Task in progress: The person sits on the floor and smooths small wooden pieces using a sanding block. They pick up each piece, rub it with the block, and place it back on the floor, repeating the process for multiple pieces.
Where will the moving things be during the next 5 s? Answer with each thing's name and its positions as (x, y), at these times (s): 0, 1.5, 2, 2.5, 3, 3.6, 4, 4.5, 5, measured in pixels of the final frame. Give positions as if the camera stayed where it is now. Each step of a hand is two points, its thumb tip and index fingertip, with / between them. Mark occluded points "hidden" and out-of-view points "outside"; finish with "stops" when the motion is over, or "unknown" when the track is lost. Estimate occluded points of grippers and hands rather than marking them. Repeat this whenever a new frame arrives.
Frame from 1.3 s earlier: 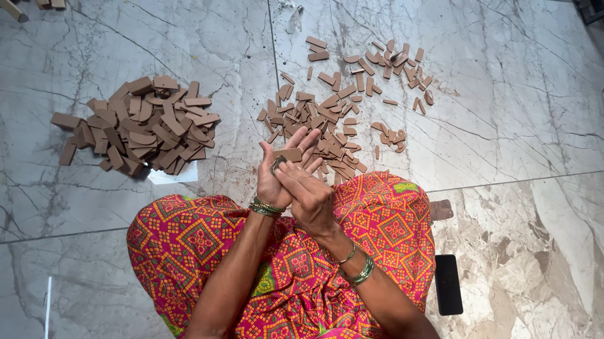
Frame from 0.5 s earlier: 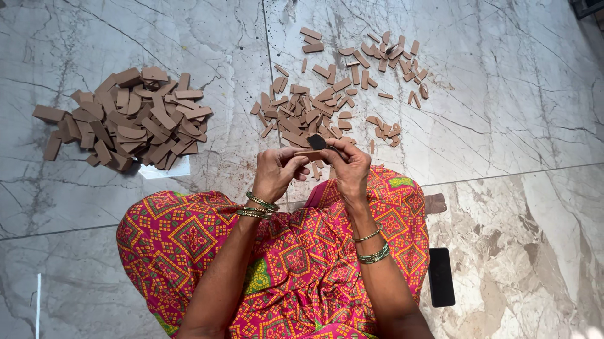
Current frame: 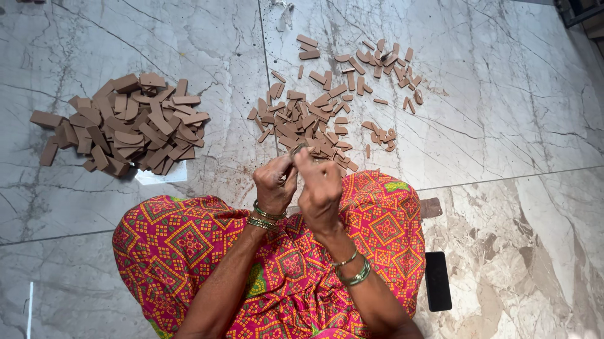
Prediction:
dark sanding block: (299, 151) (317, 154) (314, 150) (296, 153) (323, 156) (302, 143) (286, 157) (305, 146) (302, 145)
left hand: (295, 165)/(292, 162) (294, 160)/(296, 155) (287, 164)/(294, 152) (292, 162)/(296, 153) (289, 153)/(288, 146) (290, 162)/(288, 154) (289, 163)/(289, 152) (290, 161)/(289, 152) (292, 158)/(290, 152)
right hand: (312, 164)/(303, 147) (323, 162)/(317, 145) (326, 167)/(313, 147) (319, 169)/(308, 153) (328, 159)/(326, 145) (309, 170)/(296, 152) (307, 169)/(294, 154) (306, 167)/(296, 152) (314, 163)/(304, 146)

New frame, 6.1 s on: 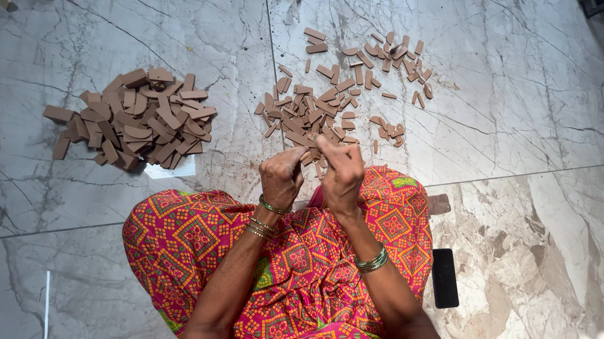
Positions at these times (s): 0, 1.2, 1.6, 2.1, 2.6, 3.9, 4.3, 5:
dark sanding block: hidden (302, 145) (289, 152) (296, 145) (285, 149) (290, 151) (308, 168) (293, 158)
flat brown wooden piece: (304, 155) (295, 152) (282, 161) (289, 154) (291, 145) (295, 144) (297, 151) (288, 160)
left hand: (296, 162)/(304, 149) (294, 152)/(297, 145) (290, 151)/(291, 147) (289, 153)/(291, 147) (260, 135)/(302, 127) (255, 137)/(299, 126) (267, 134)/(298, 124) (257, 137)/(303, 122)
right hand: (328, 161)/(316, 141) (321, 164)/(313, 144) (313, 162)/(299, 145) (321, 155)/(310, 138) (312, 160)/(301, 142) (299, 168)/(298, 148) (308, 155)/(304, 154) (302, 171)/(294, 154)

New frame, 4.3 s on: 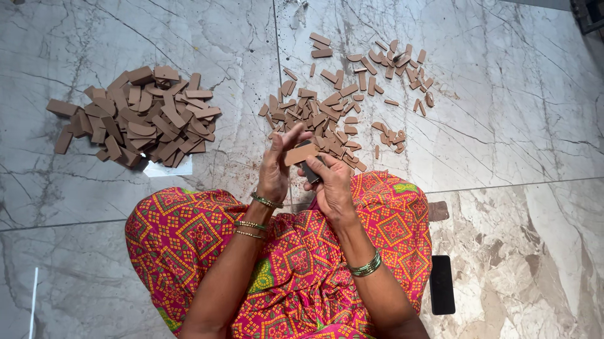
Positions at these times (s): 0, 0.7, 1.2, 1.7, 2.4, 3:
dark sanding block: (311, 171) (297, 160) (282, 165) (291, 175) (297, 211) (297, 204)
flat brown wooden piece: (300, 153) (291, 162) (291, 156) (235, 153) hidden hidden
left hand: (271, 136)/(301, 127) (261, 139)/(307, 126) (255, 142)/(290, 119) (205, 137)/(238, 129) (288, 139)/(287, 136) (292, 140)/(286, 137)
right hand: (311, 158)/(307, 157) (305, 174)/(297, 157) (297, 173)/(291, 153) (300, 185)/(292, 170) (302, 212)/(297, 202) (302, 204)/(297, 195)

